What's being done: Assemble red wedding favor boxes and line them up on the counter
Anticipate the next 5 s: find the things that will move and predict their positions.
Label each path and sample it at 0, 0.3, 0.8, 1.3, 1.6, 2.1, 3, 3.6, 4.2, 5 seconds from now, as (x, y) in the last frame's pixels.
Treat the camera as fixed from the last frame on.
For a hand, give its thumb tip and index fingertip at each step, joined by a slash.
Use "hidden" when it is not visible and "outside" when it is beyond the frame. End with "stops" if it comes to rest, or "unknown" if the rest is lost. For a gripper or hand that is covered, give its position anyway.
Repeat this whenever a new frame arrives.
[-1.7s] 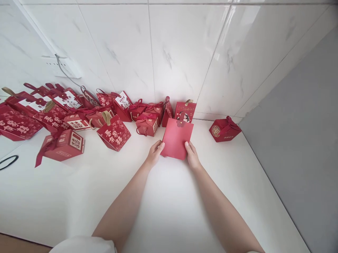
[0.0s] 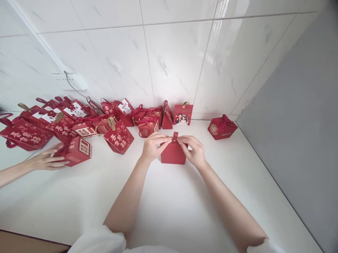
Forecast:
red triangular favor box with cartoon couple window and red loop: (173, 152) (173, 152) (175, 137) (174, 140) (174, 143) (175, 143) (178, 141) (172, 144) (175, 144) (178, 144)
left hand: (170, 141)/(173, 140) (170, 141)/(173, 139) (163, 142)/(164, 143) (163, 142)/(167, 144) (172, 154)/(166, 136) (172, 149)/(169, 140) (164, 144)/(161, 137) (168, 147)/(165, 138) (167, 146)/(174, 141) (166, 143)/(163, 136)
right hand: (182, 144)/(177, 142) (181, 141)/(179, 141) (184, 141)/(185, 138) (184, 139)/(181, 144) (182, 148)/(185, 136) (178, 149)/(179, 141) (186, 146)/(193, 134) (185, 147)/(177, 138) (182, 146)/(181, 136) (188, 141)/(186, 143)

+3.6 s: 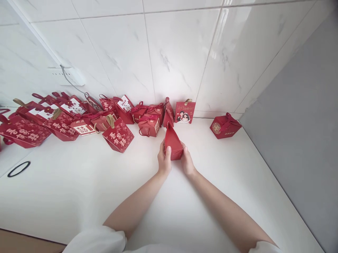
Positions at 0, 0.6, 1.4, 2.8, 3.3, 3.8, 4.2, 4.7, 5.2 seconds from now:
red triangular favor box with cartoon couple window and red loop: (173, 143) (177, 143) (180, 143) (182, 139) (178, 140) (177, 140) (179, 139) (179, 139) (175, 140)
left hand: (169, 146)/(166, 137) (169, 145)/(176, 140) (168, 142)/(164, 135) (173, 146)/(171, 156) (171, 145)/(166, 135) (168, 142)/(172, 140) (168, 142)/(171, 140) (168, 141)/(171, 137) (166, 141)/(166, 141)
right hand: (187, 147)/(178, 137) (184, 146)/(183, 135) (190, 140)/(188, 142) (194, 138)/(188, 137) (190, 141)/(190, 142) (189, 141)/(188, 147) (191, 142)/(186, 145) (191, 142)/(186, 143) (184, 145)/(185, 143)

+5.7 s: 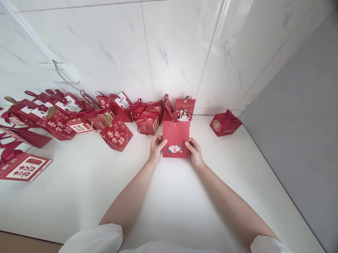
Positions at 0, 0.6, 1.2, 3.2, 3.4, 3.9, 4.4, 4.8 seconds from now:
red triangular favor box with cartoon couple window and red loop: (176, 139) (176, 152) (174, 155) (178, 137) (178, 139) (178, 138) (171, 139) (170, 138)
left hand: (166, 140)/(164, 138) (173, 142)/(175, 139) (178, 144)/(176, 146) (174, 152)/(167, 132) (174, 151)/(168, 133) (168, 143)/(171, 141) (154, 136)/(160, 139) (169, 146)/(164, 129)
right hand: (186, 142)/(186, 142) (185, 146)/(184, 144) (183, 146)/(182, 145) (192, 140)/(187, 135) (192, 140)/(193, 132) (188, 140)/(189, 132) (184, 147)/(181, 140) (177, 149)/(173, 140)

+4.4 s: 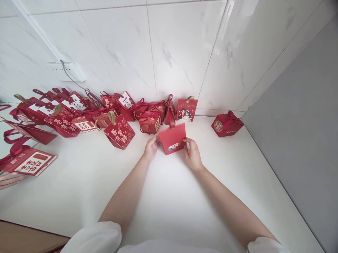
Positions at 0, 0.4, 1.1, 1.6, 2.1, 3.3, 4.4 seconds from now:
red triangular favor box with cartoon couple window and red loop: (173, 138) (172, 137) (174, 134) (187, 133) (184, 131) (178, 138) (176, 138)
left hand: (156, 135)/(161, 138) (171, 145)/(166, 129) (167, 140)/(165, 128) (173, 150)/(167, 129) (162, 138)/(168, 134) (161, 138)/(163, 133) (168, 141)/(165, 138)
right hand: (186, 147)/(183, 140) (179, 149)/(175, 139) (178, 152)/(182, 136) (192, 139)/(187, 139) (185, 143)/(186, 137) (190, 141)/(191, 147) (191, 140)/(188, 150)

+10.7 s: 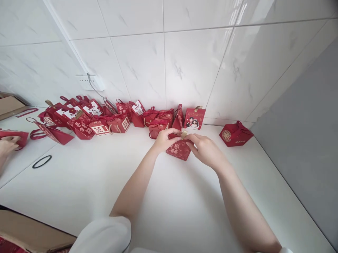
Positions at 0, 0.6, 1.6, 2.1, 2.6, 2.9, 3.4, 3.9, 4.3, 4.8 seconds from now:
left hand: (181, 138)/(182, 133) (181, 135)/(181, 133) (176, 129)/(175, 137) (178, 128)/(176, 139) (183, 134)/(179, 143) (183, 134)/(179, 143) (183, 135)/(178, 145) (181, 133)/(176, 143) (180, 132)/(176, 141) (179, 138)/(178, 138)
right hand: (189, 142)/(185, 141) (193, 139)/(184, 131) (186, 139)/(179, 134) (183, 139)/(183, 134) (183, 139)/(184, 137) (183, 139)/(184, 138) (183, 140)/(184, 140) (187, 137)/(186, 135) (184, 140)/(183, 137) (187, 137)/(184, 135)

